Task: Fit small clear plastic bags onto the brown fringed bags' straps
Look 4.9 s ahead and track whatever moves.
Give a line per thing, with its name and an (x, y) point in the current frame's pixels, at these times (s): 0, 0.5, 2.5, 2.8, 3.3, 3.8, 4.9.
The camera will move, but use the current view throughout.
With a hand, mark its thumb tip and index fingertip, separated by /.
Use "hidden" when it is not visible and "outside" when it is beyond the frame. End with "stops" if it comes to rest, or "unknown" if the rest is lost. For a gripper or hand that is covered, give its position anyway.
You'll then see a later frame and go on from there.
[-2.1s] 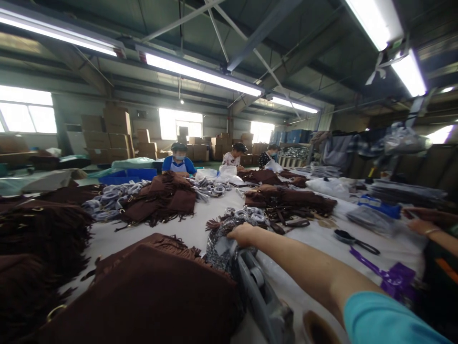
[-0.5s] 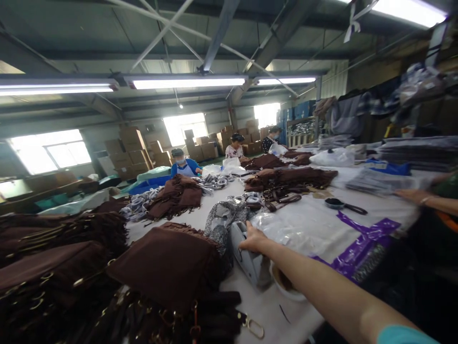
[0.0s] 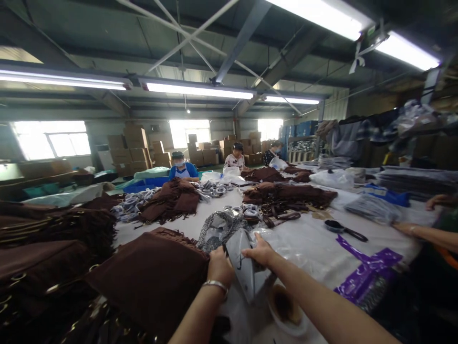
gray tape dispenser: (247, 265) (255, 250) (237, 283) stops
right hand: (244, 254)/(256, 234) (252, 236)/(261, 220) (220, 313)/(222, 298) outside outside outside outside

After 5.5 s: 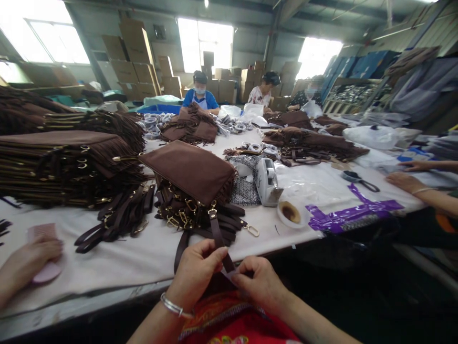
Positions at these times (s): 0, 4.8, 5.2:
brown fringed bag with wrist strap: (190, 170) hidden (189, 181)
small clear plastic bag: (230, 277) hidden (199, 265)

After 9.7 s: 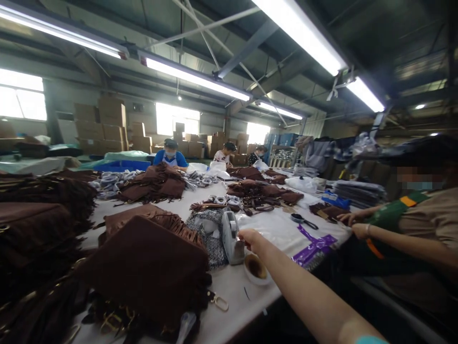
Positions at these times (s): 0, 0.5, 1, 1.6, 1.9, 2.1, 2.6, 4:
brown fringed bag with wrist strap: hidden hidden (149, 274) (150, 285) (151, 289) (151, 290) (149, 294) (155, 297)
small clear plastic bag: hidden hidden (183, 336) outside outside outside outside outside

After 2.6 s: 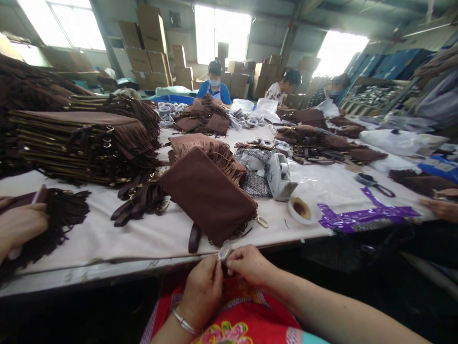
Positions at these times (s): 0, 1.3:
small clear plastic bag: (224, 253) (234, 256)
left hand: (219, 264)/(223, 270) (233, 260)/(228, 248)

